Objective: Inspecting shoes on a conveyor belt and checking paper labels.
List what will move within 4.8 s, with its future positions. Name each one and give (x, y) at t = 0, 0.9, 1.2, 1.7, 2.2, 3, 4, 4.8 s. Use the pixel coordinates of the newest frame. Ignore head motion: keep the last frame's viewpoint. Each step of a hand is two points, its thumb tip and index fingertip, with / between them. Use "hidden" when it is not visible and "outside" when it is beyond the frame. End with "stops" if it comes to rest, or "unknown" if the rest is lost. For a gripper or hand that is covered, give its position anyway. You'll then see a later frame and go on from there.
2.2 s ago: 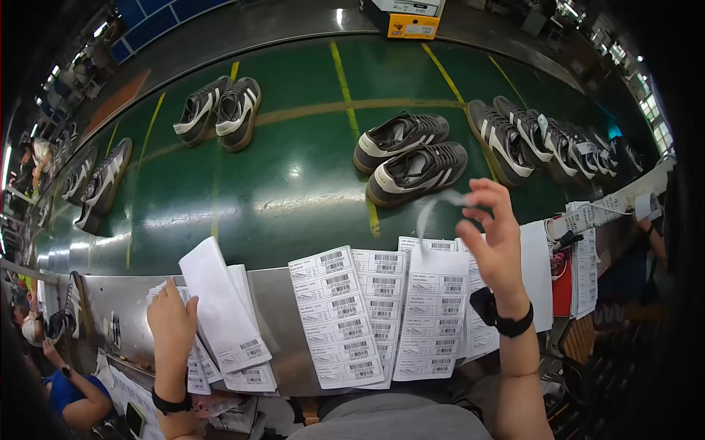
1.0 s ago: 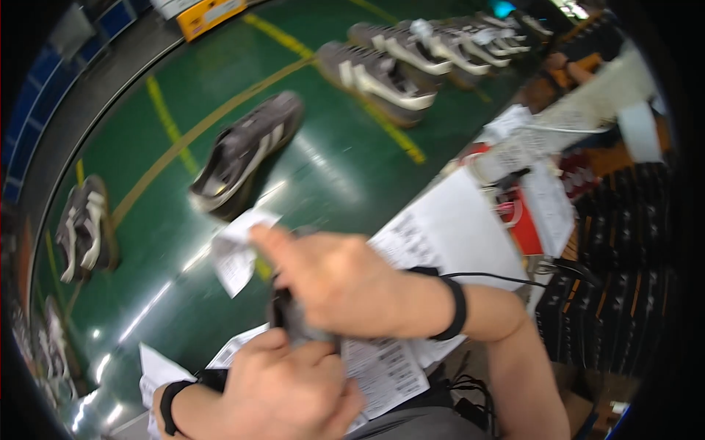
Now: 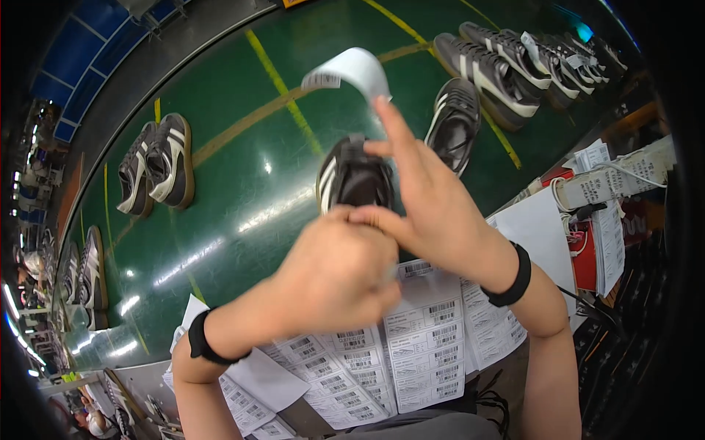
grey sneaker with white stripes: (355, 187) (380, 142) (379, 135) (363, 135) stops
grey sneaker with white stripes: (137, 170) (137, 170) (137, 170) (147, 149) (190, 199) (302, 332) (333, 115) (333, 115)
grey sneaker with white stripes: (172, 161) (172, 161) (172, 161) (184, 149) (223, 196) (170, 237) (236, 339) (248, 195)
white barcode label: (350, 68) (474, 46) (431, 105) (464, 262) (462, 136) (494, 108) stops
left hand: (383, 284)/(366, 277) (348, 213)/(353, 195) (330, 195)/(344, 182) (171, 161)/(135, 154) (233, 239)/(207, 233) (305, 436)/(282, 416) (291, 428)/(265, 412) (228, 332)/(213, 317)
right hand: (371, 204)/(384, 104) (432, 169)/(478, 96) (421, 184)/(454, 111) (505, 221)/(489, 213) (473, 152)/(486, 106) (249, 291)/(260, 298) (245, 322)/(223, 316) (204, 210)/(211, 206)

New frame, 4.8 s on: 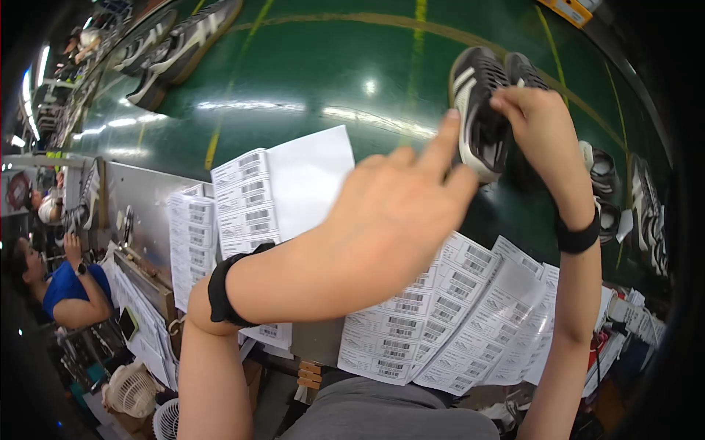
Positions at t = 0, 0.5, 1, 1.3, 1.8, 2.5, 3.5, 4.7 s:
grey sneaker with white stripes: (480, 112) (498, 114) stops
white barcode label: hidden hidden hidden hidden hidden (376, 411) (568, 128) (612, 161)
stack of barcode label sheets: (245, 209) (245, 228) (273, 235) (237, 231) (243, 261) (168, 182) (281, 112) (219, 246)
white label backing sheet: (312, 178) (285, 204) (336, 227) (294, 241) (379, 292) (293, 237) (385, 161) hidden
left hand: (427, 213)/(436, 185) (202, 235)/(229, 227) (249, 239)/(229, 222) (215, 254)/(213, 227) (209, 325)/(191, 283) (188, 274)/(175, 192) (314, 189)/(303, 107) (192, 240)/(241, 209)
right hand: (492, 92)/(492, 95) (269, 270)/(254, 254) (343, 227)/(338, 176) (274, 262)/(268, 170) (413, 214)/(381, 189) (451, 319)/(480, 234) (573, 133)/(592, 125) (563, 420)/(573, 419)

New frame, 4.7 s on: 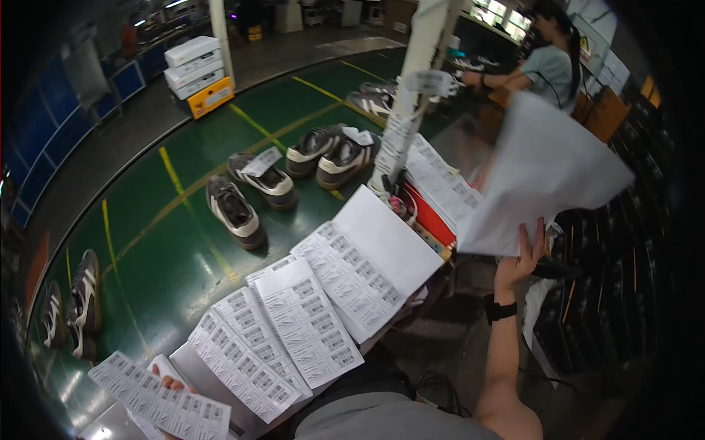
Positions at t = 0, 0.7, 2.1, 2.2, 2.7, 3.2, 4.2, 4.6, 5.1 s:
grey sneaker with white stripes: (79, 335) (79, 335) (79, 335) (79, 335) (86, 330) (124, 302) (198, 323) (205, 333) (184, 245)
grey sneaker with white stripes: (86, 291) (86, 291) (86, 291) (86, 291) (101, 291) (142, 272) (131, 305) stops
stack of barcode label sheets: (160, 398) (182, 405) (161, 389) stops
stack of barcode label sheets: (308, 321) (308, 321) (290, 327) (295, 334) (284, 340) stops
left hand: (140, 394)/(154, 370) (166, 391)/(155, 406) (213, 333)/(202, 323) (181, 331)/(162, 310) (105, 321)/(95, 321) (169, 311)/(150, 301) (207, 370)/(188, 367) (192, 363)/(172, 361) (171, 322)/(156, 324)
right hand: (519, 237)/(520, 224) (404, 307)/(400, 297) (275, 291)/(263, 272) (289, 304)/(271, 283) (319, 261)/(305, 239) (233, 284)/(222, 272) (176, 298)/(163, 296) (161, 292)/(165, 293) (150, 255)/(155, 250)

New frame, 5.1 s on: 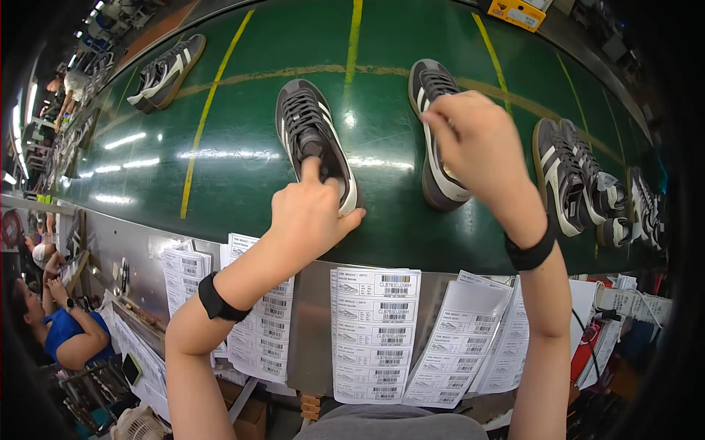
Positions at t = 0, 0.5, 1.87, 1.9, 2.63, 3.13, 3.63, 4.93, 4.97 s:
grey sneaker with white stripes: (441, 134) (458, 139) stops
grey sneaker with white stripes: (315, 148) (345, 258) (496, 207) stops
white barcode label: hidden hidden hidden hidden hidden hidden (554, 369) (511, 342) (511, 347)
stack of barcode label sheets: (507, 341) (507, 341) (501, 341) (498, 340) (503, 352) (505, 361) (503, 399) stops
partly used barcode label sheet: hidden hidden hidden hidden hidden (622, 292) (561, 329) (513, 321) (515, 327)
left hand: (354, 211)/(327, 192) (365, 391)/(331, 374) (505, 344)/(538, 335) (500, 342)/(534, 334) (497, 342)/(523, 339) (511, 363)/(549, 353) (551, 343)/(543, 343) (499, 318)/(483, 326) (499, 322)/(481, 331)
right hand: (430, 125)/(440, 126) (369, 231)/(368, 226) (527, 375)/(527, 370) (529, 372)/(529, 368) (542, 329)/(548, 320) (634, 330)/(641, 321) (517, 396)/(557, 371) (469, 396)/(486, 382) (478, 384)/(500, 373)

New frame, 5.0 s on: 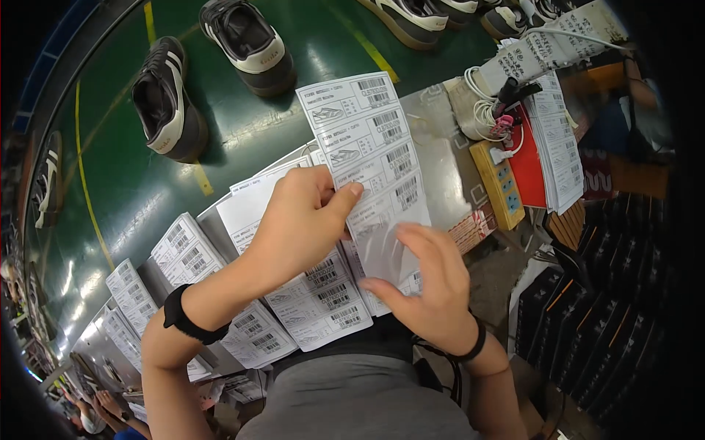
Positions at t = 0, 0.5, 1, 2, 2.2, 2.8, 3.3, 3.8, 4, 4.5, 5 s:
white barcode label: (386, 207) (386, 220) (557, 190) outside outside stops
stack of barcode label sheets: (380, 295) (380, 295) (380, 295) (380, 295) (380, 295) (380, 295) (416, 216) (399, 224) (401, 242) (394, 217) hidden
partly used barcode label sheet: (371, 178) (374, 175) (374, 209) (374, 219) stops
yellow rubber band: (457, 128) (457, 128) (457, 128) (457, 128) (457, 128) (457, 128) (457, 128) (454, 136) (453, 139) (449, 147) hidden
left hand: (350, 187)/(340, 210) (363, 207)/(353, 233) (352, 222)/(319, 193) (258, 301)/(244, 231) (265, 324)/(259, 262) (466, 115)/(450, 113) (361, 161)/(356, 133) (373, 182)/(347, 152) (375, 187)/(357, 166) (364, 153)/(362, 149) (243, 21)/outside
right hand: (378, 277)/(396, 248) (366, 269)/(387, 246) (578, 208)/(571, 200) (282, 6)/outside (370, 131)/(381, 102) (483, 173)/(485, 178) (422, 162)/(423, 152) (411, 163)/(408, 154) (427, 154)/(427, 151) (444, 153)/(446, 151) (424, 138)/(421, 130)

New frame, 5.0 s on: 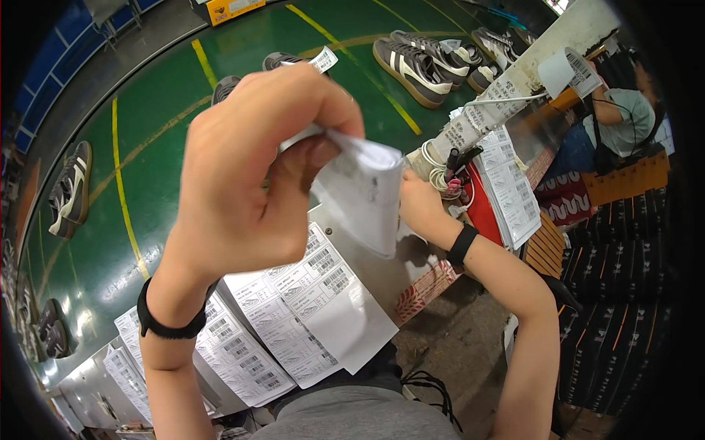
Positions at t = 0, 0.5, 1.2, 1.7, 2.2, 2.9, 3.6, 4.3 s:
grey sneaker with white stripes: hidden (57, 208) (57, 208) (57, 208) (57, 208) (57, 208) (57, 208) (64, 192)
grey sneaker with white stripes: (73, 189) (73, 189) (73, 189) (73, 189) (73, 189) (73, 189) (73, 189) (85, 177)
stack of barcode label sheets: (358, 187) (373, 244) (346, 349) (279, 314) (381, 368) (404, 292) (362, 258) (362, 258)
partly used barcode label sheet: (325, 297) (325, 297) (325, 297) (325, 297) (325, 297) (306, 335) (272, 353) (366, 247)
yellow rubber band: hidden hidden (358, 404) hidden hidden (368, 366) (335, 289) hidden
left hand: (296, 153)/(327, 137) (345, 232)/(373, 227) (307, 329)/(325, 337) (302, 422)/outside (280, 431)/(236, 430) (314, 305)/(289, 257) (239, 333)/(224, 312) (90, 211)/(78, 204)
right hand: (401, 200)/(399, 193) (412, 208)/(399, 195) (397, 323)/(387, 331) (345, 384)/(327, 359) (421, 387)/(408, 376) (436, 330)/(442, 287) (331, 378)/(326, 329) (391, 319)/(398, 272)

